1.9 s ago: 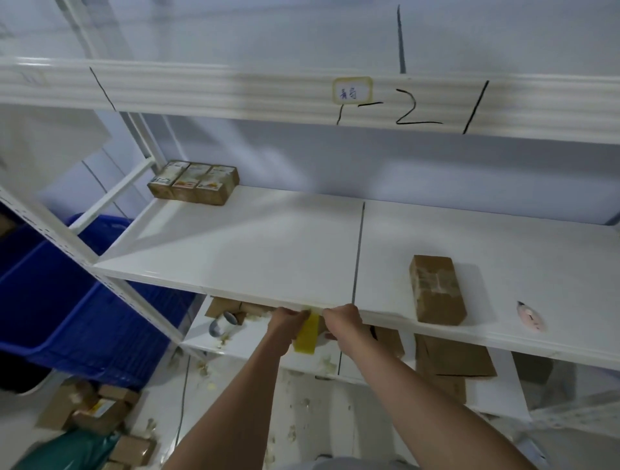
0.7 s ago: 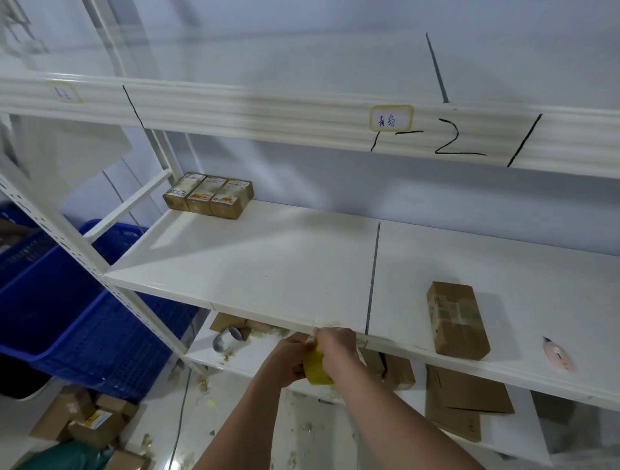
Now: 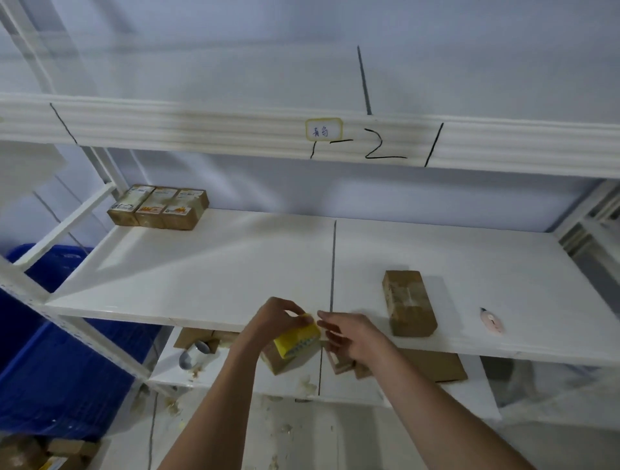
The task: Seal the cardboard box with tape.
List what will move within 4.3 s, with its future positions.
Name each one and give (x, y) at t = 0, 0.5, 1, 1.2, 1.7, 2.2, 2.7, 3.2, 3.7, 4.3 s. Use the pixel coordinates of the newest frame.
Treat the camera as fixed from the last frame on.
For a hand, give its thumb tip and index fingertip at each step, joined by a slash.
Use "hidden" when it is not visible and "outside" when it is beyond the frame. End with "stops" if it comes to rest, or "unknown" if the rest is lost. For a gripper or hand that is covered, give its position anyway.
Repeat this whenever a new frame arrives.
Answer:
yellow tape roll: (296, 338) (369, 312) (381, 304) (390, 289) (363, 302) (365, 302) (365, 307) (365, 307) (368, 306) (366, 300)
left hand: (311, 316)/(305, 316) (376, 295)/(356, 303) (399, 280)/(377, 293) (395, 269)/(379, 283) (384, 279)/(364, 287) (391, 288)/(368, 283) (391, 292)/(367, 288) (392, 292)/(367, 287) (391, 292)/(366, 287) (379, 286)/(365, 290)
right hand: (314, 318)/(317, 323) (394, 297)/(395, 292) (419, 278)/(421, 278) (429, 275)/(431, 277) (429, 276)/(431, 279) (432, 291)/(437, 296) (435, 298)/(433, 301) (422, 299)/(435, 299) (403, 290)/(406, 287) (401, 291)/(403, 289)

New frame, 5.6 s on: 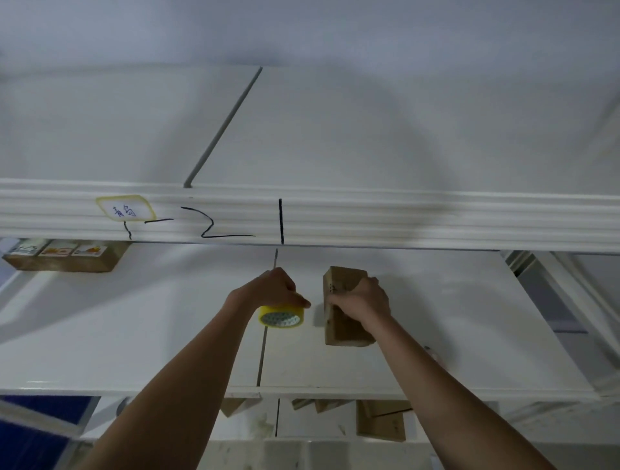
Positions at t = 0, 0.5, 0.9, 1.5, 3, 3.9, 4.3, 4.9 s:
yellow tape roll: (281, 315) (293, 300) (309, 296) (297, 306) (292, 298) (294, 304) (275, 303) (287, 295)
small brown cardboard box: (347, 307) (341, 297) (349, 294) (344, 294) (342, 296) (344, 298) (340, 292) (336, 287)
left hand: (310, 302)/(291, 304) (322, 288)/(306, 289) (321, 287)/(309, 295) (325, 288)/(302, 293) (315, 291)/(289, 293) (304, 286)/(287, 297) (304, 288)/(281, 289) (314, 283)/(289, 288)
right hand: (326, 295)/(359, 288) (322, 283)/(330, 287) (331, 290)/(335, 286) (331, 288)/(329, 284) (342, 296)/(339, 289) (332, 301)/(336, 289) (331, 297)/(335, 281) (334, 279)/(328, 281)

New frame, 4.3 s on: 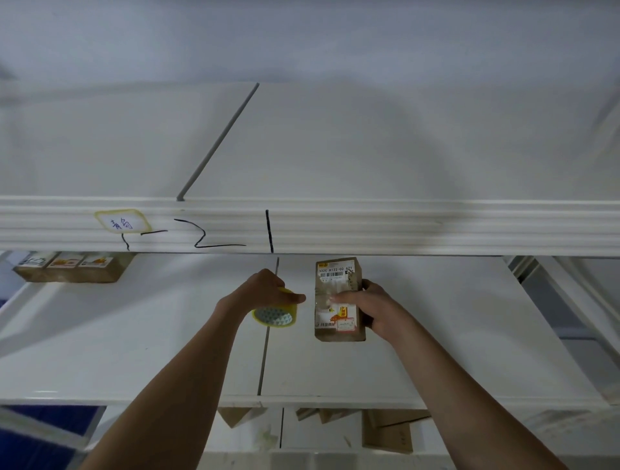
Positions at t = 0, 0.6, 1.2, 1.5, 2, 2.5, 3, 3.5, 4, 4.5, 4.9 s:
yellow tape roll: (274, 311) (286, 303) (297, 313) (291, 314) (296, 310) (295, 315) (300, 312) (291, 313) (297, 310) (284, 317) (297, 311)
left hand: (303, 296)/(280, 297) (313, 291)/(288, 296) (310, 299)/(291, 306) (308, 296)/(287, 304) (319, 289)/(291, 300) (327, 289)/(299, 300) (316, 299)/(292, 305) (323, 300)/(293, 303) (317, 298)/(296, 305) (311, 300)/(285, 304) (320, 295)/(296, 305)
right hand: (329, 304)/(334, 289) (331, 287)/(327, 288) (326, 305)/(336, 307) (328, 303)/(336, 305) (334, 288)/(331, 295) (322, 301)/(333, 301) (334, 309)/(339, 305) (338, 298)/(339, 297) (333, 298)/(342, 295) (342, 297)/(345, 294) (340, 286)/(334, 289)

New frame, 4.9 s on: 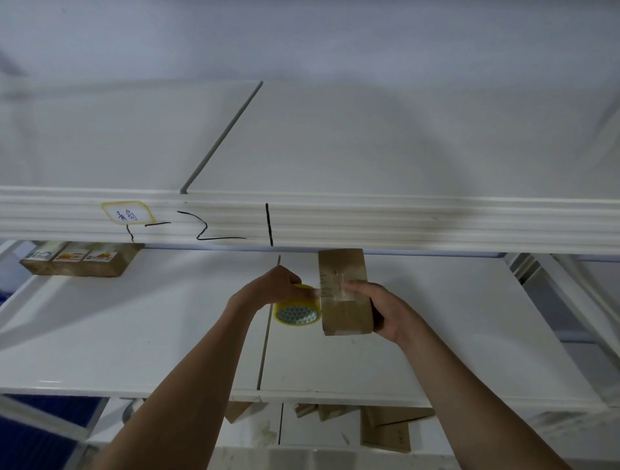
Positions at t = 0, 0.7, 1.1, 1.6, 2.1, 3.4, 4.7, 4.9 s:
small brown cardboard box: (346, 292) (337, 301) (348, 303) (346, 298) (339, 305) (341, 294) stops
right hand: (340, 283)/(333, 286) (319, 297)/(335, 299) (336, 298)/(349, 299) (343, 293)/(343, 293) (329, 294)/(332, 303) (333, 283)/(332, 284) (334, 285)/(334, 283) (340, 268)/(330, 284)

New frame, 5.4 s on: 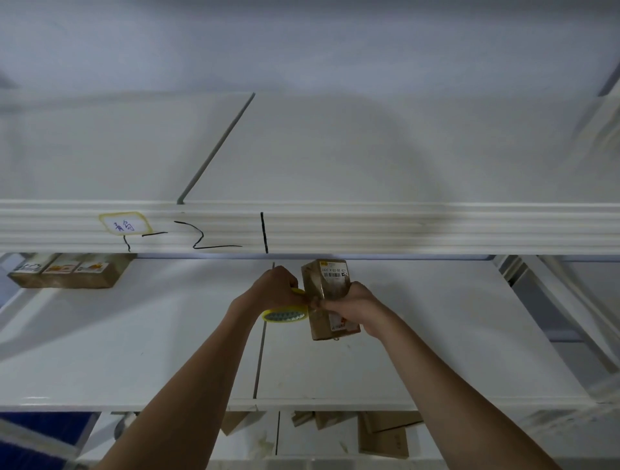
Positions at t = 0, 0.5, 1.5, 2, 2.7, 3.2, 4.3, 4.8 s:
yellow tape roll: (285, 310) (289, 304) (279, 314) (285, 326) (279, 334) (287, 321) (292, 362) (294, 362)
small brown cardboard box: (330, 299) (336, 298) (318, 303) (323, 312) (343, 316) (341, 308) (353, 356) (356, 358)
left hand: (311, 298)/(293, 301) (306, 295)/(286, 299) (312, 298)/(287, 300) (311, 302)/(292, 311) (313, 309)/(285, 317) (324, 304)/(294, 307) (322, 347)/(298, 336) (324, 345)/(301, 343)
right hand: (309, 301)/(326, 296) (326, 300)/(333, 297) (313, 288)/(315, 300) (314, 314)/(323, 304) (341, 312)/(343, 307) (324, 294)/(336, 300) (342, 344)/(366, 350) (348, 344)/(371, 354)

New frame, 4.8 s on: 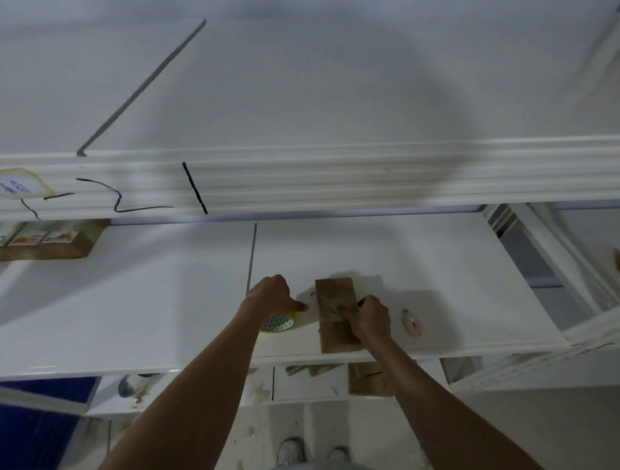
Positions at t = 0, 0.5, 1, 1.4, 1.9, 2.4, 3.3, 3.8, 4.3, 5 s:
small pink box cutter: (412, 324) (379, 300) (344, 275) (317, 295) (312, 298) (300, 301) (303, 303) (306, 306) (318, 299) (367, 297)
left hand: (307, 305)/(284, 303) (303, 302)/(282, 301) (303, 303)/(281, 302) (302, 302)/(277, 306) (289, 297)/(275, 305) (286, 298)/(272, 306) (286, 298)/(273, 305) (287, 300)/(274, 306) (288, 302)/(292, 307) (277, 292)/(284, 294)
right hand: (330, 303)/(355, 310) (409, 313)/(417, 317) (343, 269)/(343, 272) (315, 290)/(313, 296) (308, 293)/(307, 297) (296, 297)/(294, 299) (299, 299)/(298, 307) (303, 302)/(301, 307) (320, 294)/(319, 297) (368, 288)/(371, 291)

